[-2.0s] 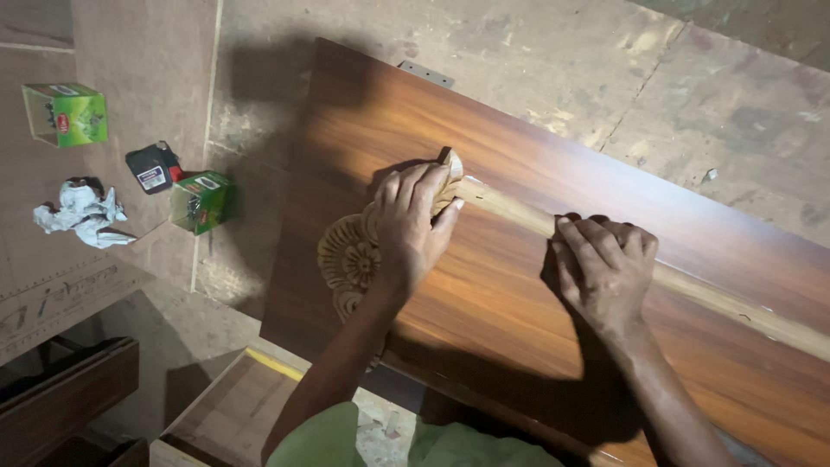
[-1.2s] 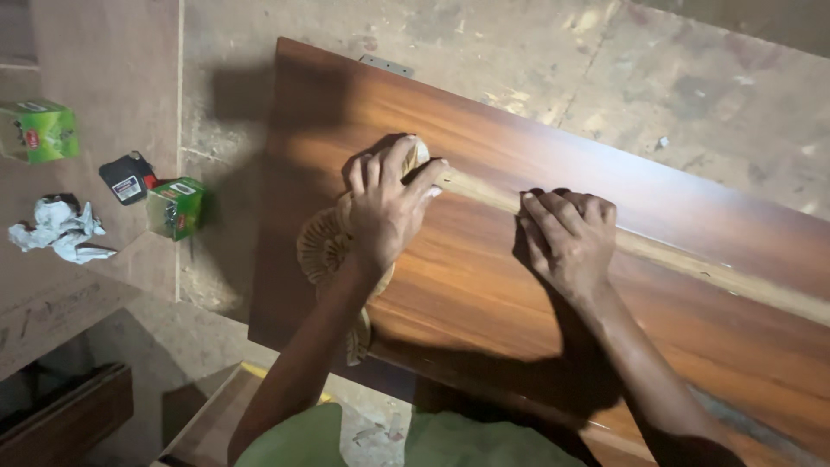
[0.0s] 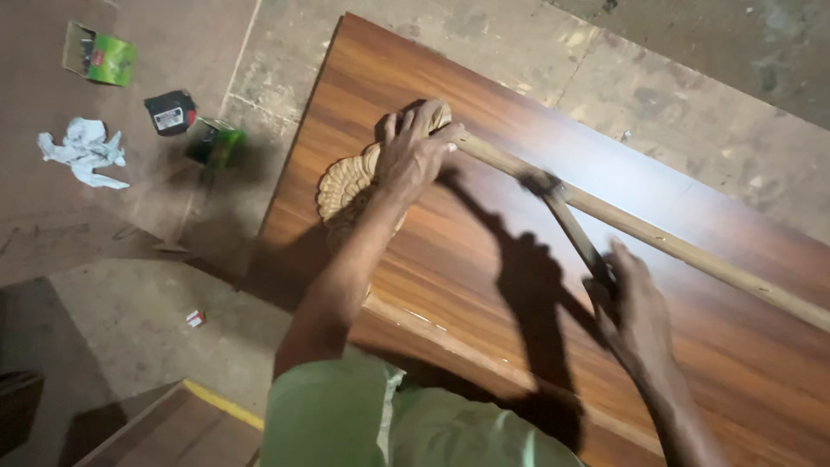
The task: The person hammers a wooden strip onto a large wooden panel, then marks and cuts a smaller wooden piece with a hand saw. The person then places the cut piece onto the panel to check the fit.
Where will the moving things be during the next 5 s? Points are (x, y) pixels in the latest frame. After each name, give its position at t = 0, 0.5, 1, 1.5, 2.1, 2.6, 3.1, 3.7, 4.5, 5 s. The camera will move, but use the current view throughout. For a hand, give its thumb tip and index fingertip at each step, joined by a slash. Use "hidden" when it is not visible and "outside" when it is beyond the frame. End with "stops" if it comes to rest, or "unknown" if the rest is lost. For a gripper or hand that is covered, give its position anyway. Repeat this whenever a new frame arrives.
hammer with wooden handle: (578, 237) (525, 184) (541, 189) (586, 231) (520, 204) (661, 343) outside outside outside outside
left hand: (452, 146)/(460, 128) (452, 138)/(462, 122) (451, 142)/(463, 124) (455, 144)/(463, 128) (450, 153)/(470, 100) (510, 42)/(513, 21) (787, 392)/(799, 390) outside outside outside
right hand: (594, 289)/(610, 252) (557, 244)/(559, 210) (565, 238)/(575, 211) (560, 238)/(573, 212) (543, 254)/(544, 220) (615, 350)/(657, 326) outside outside outside outside

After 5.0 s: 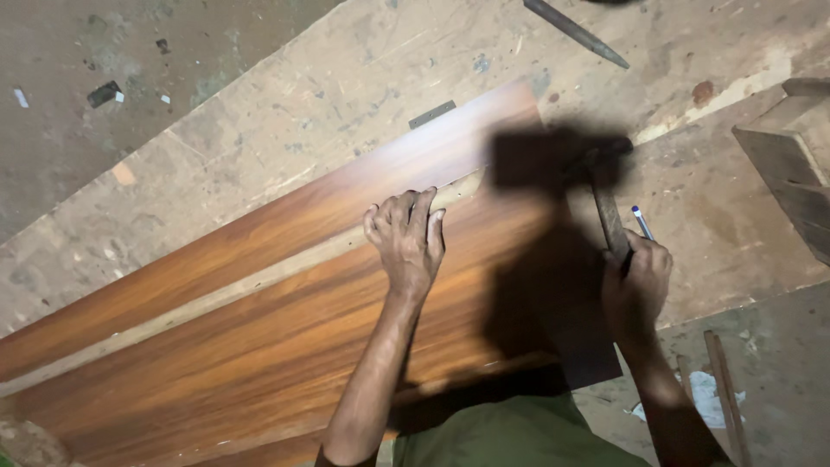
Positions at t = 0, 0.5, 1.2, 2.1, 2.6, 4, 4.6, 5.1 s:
hammer with wooden handle: (610, 218) (551, 226) (541, 251) (505, 241) (506, 246) (573, 260) (560, 235) (535, 246)
left hand: (440, 213)/(431, 191) (438, 215)/(429, 194) (435, 222)/(426, 202) (436, 226)/(427, 206) (434, 221)/(424, 202) (434, 220)/(417, 194) (429, 217)/(414, 192) (435, 216)/(407, 178)
right hand: (607, 252)/(625, 232) (573, 276)/(583, 240) (546, 273)/(548, 259) (541, 284)/(540, 262) (545, 287)/(543, 262) (575, 307)/(594, 272) (563, 250)/(556, 218) (563, 264)/(559, 238)

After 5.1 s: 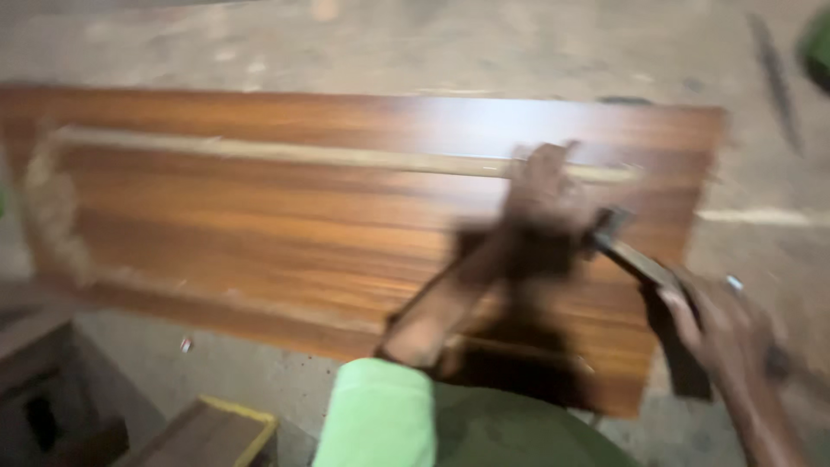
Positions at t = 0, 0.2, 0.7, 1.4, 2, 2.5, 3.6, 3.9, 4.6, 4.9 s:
hammer with wooden handle: (646, 267) (610, 297) (450, 291) (398, 275) (389, 280) (389, 276) (406, 283) (397, 275) (381, 220) (355, 196)
left hand: (577, 193)/(573, 146) (562, 186)/(566, 151) (272, 146)/(270, 127) (288, 128)/(272, 100) (277, 127)/(261, 94) (280, 120)/(261, 93) (253, 119)/(244, 100) (257, 121)/(246, 100) (257, 116)/(249, 96) (255, 113)/(244, 92)
right hand: (666, 294)/(676, 270) (609, 322)/(626, 307) (447, 314)/(462, 297) (397, 291)/(411, 273) (386, 293)/(398, 277) (388, 290)/(402, 276) (402, 296)/(421, 286) (397, 297)/(412, 282) (383, 261)/(396, 228) (376, 244)/(369, 209)

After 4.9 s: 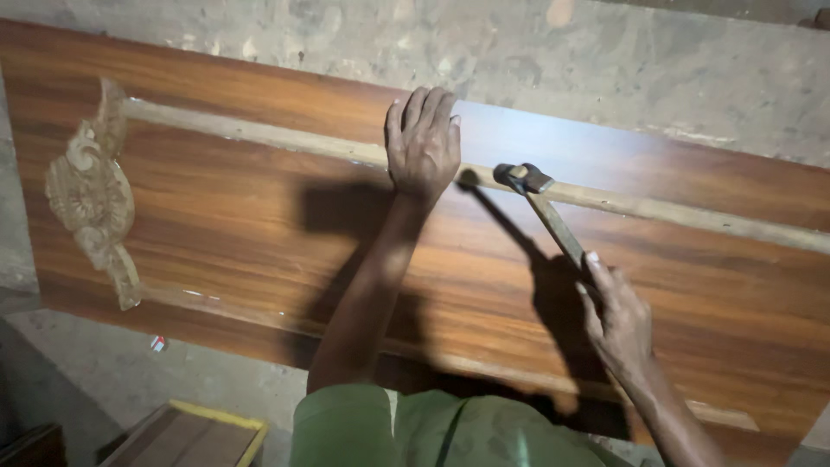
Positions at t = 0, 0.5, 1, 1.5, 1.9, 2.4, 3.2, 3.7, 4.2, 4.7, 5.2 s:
hammer with wooden handle: (562, 233) (557, 233) (581, 250) (522, 222) (533, 219) (563, 286) (635, 319) (654, 319) (646, 312) (702, 263) (734, 279)
left hand: (455, 121)/(449, 93) (453, 121)/(447, 97) (453, 116)/(448, 91) (451, 119)/(444, 92) (452, 116)/(450, 95) (548, 129)/(551, 88) (598, 127)/(592, 92) (583, 128)/(587, 97) (578, 122)/(585, 92) (582, 122)/(584, 96) (583, 120)/(582, 99)
right hand: (585, 289)/(596, 254) (578, 280)/(584, 252) (582, 272)/(576, 264) (566, 272)/(556, 236) (581, 277)/(567, 239) (575, 331)/(590, 306) (634, 363)/(655, 340) (650, 363)/(672, 343) (645, 355)/(665, 332) (703, 324)/(726, 295) (726, 338)/(758, 316)

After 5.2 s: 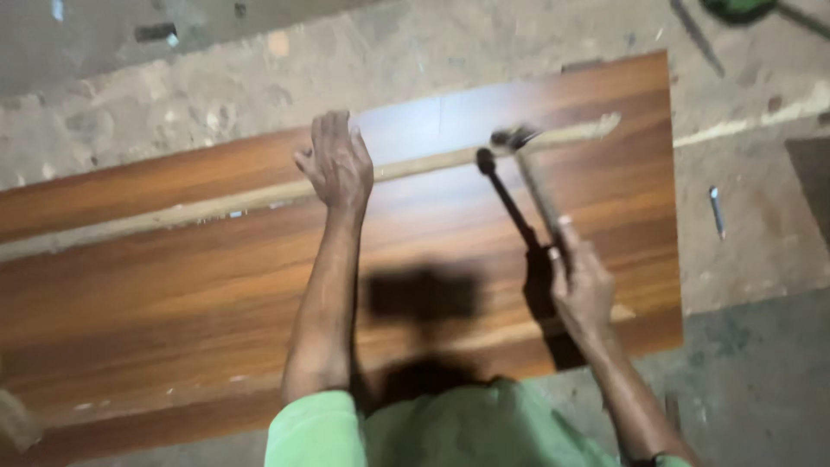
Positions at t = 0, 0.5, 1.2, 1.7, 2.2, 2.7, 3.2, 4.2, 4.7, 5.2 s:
hammer with wooden handle: (542, 201) (632, 239) (456, 205) (457, 196) (467, 189) (491, 210) (478, 198) (317, 293) (322, 295) (278, 274)
left hand: (354, 126)/(345, 110) (356, 129)/(346, 113) (359, 129)/(347, 113) (359, 125)/(349, 107) (358, 125)/(351, 107) (359, 129)/(353, 111) (365, 130)/(365, 119) (131, 254)/(91, 231) (117, 253)/(76, 237) (149, 201)/(112, 177)
right hand: (563, 254)/(573, 224) (591, 252)/(605, 224) (498, 239)/(482, 213) (504, 242)/(486, 209) (500, 236)/(489, 205) (507, 239)/(493, 223) (509, 261)/(497, 215) (314, 339)/(332, 308) (318, 334)/(334, 305) (303, 320)/(285, 293)

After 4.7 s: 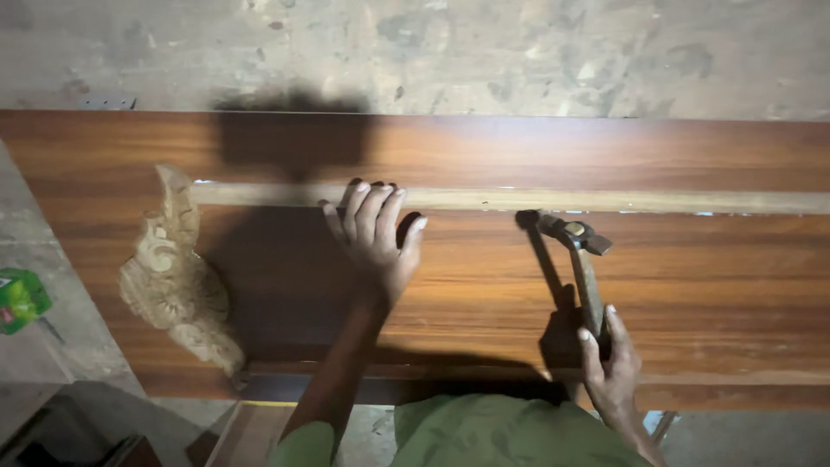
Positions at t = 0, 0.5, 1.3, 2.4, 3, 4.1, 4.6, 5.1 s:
hammer with wooden handle: (589, 292) (581, 272) (566, 244) (577, 282) (466, 279) (431, 257) (473, 289) (445, 259)
left hand: (425, 216)/(401, 194) (477, 165)/(448, 127) (470, 147)/(449, 119) (457, 190)/(440, 156) (330, 168)/(300, 143) (330, 156)/(308, 136) (326, 153)/(308, 140) (293, 121)/(273, 98)
right hand: (587, 332)/(609, 308) (600, 324)/(609, 300) (591, 298)/(599, 273) (578, 325)/(597, 294) (489, 324)/(491, 304) (459, 302)/(457, 278) (475, 300)/(464, 298) (483, 307)/(470, 271)

